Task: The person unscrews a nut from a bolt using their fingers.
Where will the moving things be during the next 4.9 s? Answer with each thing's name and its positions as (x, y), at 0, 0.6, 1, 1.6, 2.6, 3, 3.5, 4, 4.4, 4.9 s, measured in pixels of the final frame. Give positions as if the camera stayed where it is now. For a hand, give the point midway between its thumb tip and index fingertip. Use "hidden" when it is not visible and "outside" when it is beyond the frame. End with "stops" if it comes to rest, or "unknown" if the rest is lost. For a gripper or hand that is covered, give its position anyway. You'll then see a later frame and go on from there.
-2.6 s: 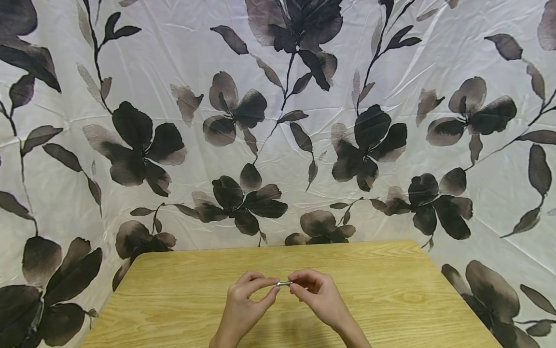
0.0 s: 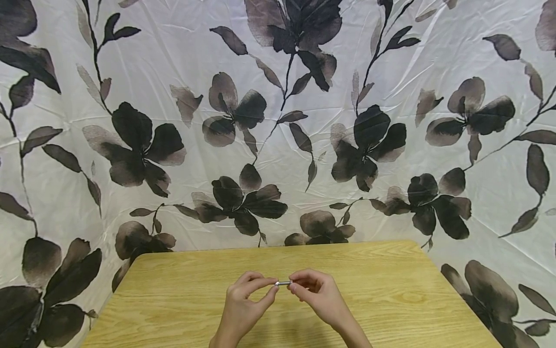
small silver bolt: (281, 283) (280, 283) (281, 284) (283, 288) (284, 306) (284, 311) (287, 317) stops
small silver nut: (291, 282) (295, 282) (299, 282) (303, 286) (297, 307) (295, 311) stops
left hand: (270, 283) (267, 283) (269, 284) (271, 287) (273, 304) (274, 308) (276, 314) stops
right hand: (281, 281) (284, 279) (289, 280) (292, 285) (287, 305) (284, 313) stops

